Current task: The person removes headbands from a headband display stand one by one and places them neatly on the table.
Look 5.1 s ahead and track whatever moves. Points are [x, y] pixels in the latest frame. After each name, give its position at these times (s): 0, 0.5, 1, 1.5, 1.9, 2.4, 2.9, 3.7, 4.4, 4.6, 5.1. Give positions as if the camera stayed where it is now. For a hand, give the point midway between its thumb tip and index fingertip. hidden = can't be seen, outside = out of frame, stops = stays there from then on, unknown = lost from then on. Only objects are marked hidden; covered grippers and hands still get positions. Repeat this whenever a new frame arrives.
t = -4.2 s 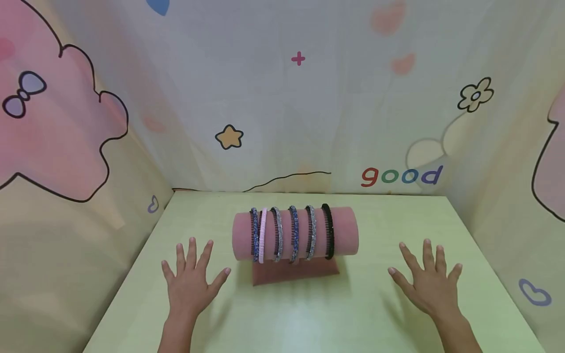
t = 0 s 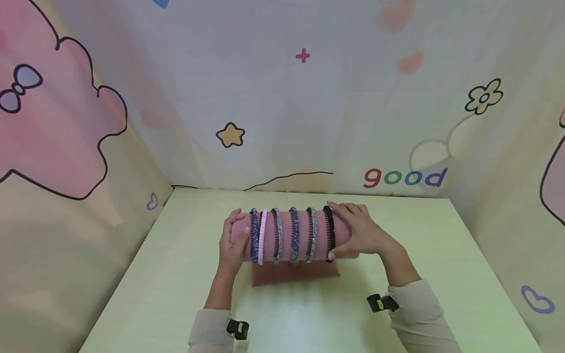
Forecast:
black toothed headband: [331, 233] [331, 234] [332, 234] [337, 233] [336, 233] [343, 232] [347, 231] [349, 231] [359, 230] stops
right hand: [329, 225] [328, 226] [327, 227] [330, 228] [330, 229] [334, 228] [338, 227] [340, 226] [349, 224] stops

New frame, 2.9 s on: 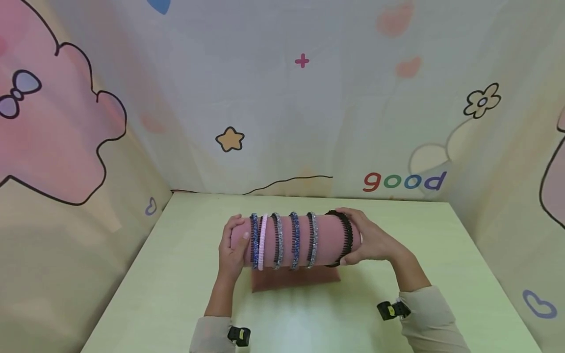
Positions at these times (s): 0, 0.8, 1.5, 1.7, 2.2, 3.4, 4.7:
black toothed headband: [348, 235] [350, 235] [360, 234] [359, 233] [362, 233] [367, 233] [382, 237]
right hand: [338, 231] [340, 230] [349, 228] [349, 229] [350, 229] [354, 230] [367, 236]

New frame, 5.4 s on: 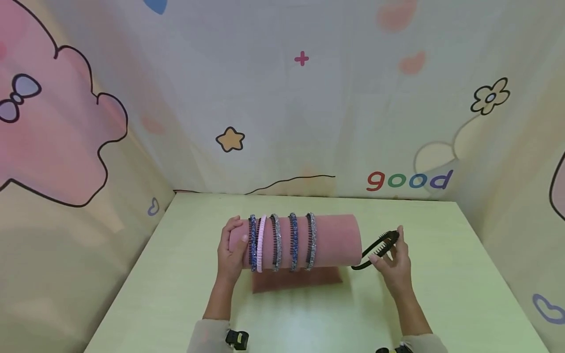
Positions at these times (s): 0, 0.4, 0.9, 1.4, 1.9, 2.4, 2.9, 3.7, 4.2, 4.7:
black toothed headband: [387, 242] [386, 242] [384, 227] [382, 224] [375, 228] [370, 237] [371, 233] [376, 235] stops
right hand: [382, 236] [390, 236] [389, 229] [384, 223] [378, 227] [371, 236] [374, 231] [378, 233] [376, 236] [365, 231]

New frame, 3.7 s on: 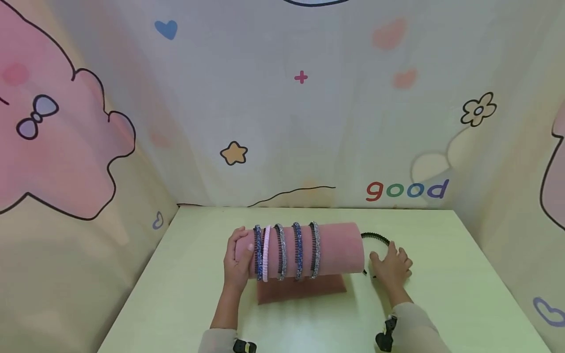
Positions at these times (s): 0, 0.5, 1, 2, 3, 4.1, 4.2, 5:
silver rhinestone headband: [317, 249] [317, 249] [317, 249] [317, 249] [318, 248] [325, 246] [328, 246] [339, 244]
right hand: [379, 240] [377, 242] [367, 238] [324, 223] [314, 238] [320, 240] [322, 240] [332, 239]

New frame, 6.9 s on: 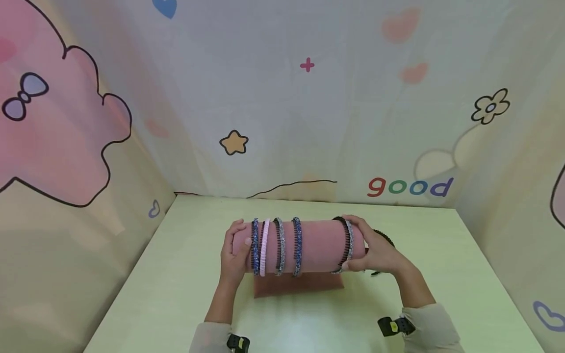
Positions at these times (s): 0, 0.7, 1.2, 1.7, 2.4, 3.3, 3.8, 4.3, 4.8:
silver rhinestone headband: [350, 241] [362, 240] [367, 239] [372, 239] [383, 243] [404, 243] [412, 248] [410, 253] [417, 252]
right hand: [343, 237] [354, 234] [357, 232] [360, 233] [370, 236] [395, 234] [408, 237] [407, 244] [414, 246]

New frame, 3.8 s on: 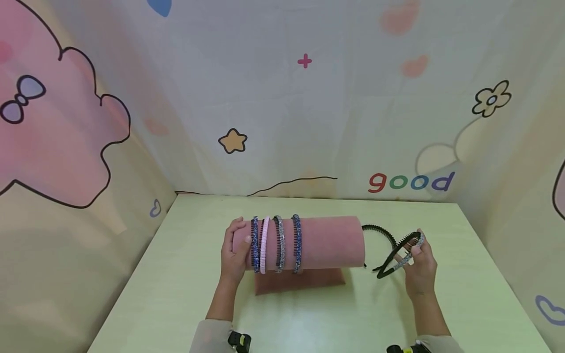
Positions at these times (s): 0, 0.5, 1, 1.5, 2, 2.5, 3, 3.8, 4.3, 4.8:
silver rhinestone headband: [412, 244] [411, 249] [418, 248] [426, 245] [427, 238] [423, 238] [419, 241] [419, 240] [427, 243] [427, 243]
right hand: [409, 233] [408, 239] [415, 241] [425, 243] [423, 236] [419, 238] [413, 242] [413, 240] [397, 236] [387, 234]

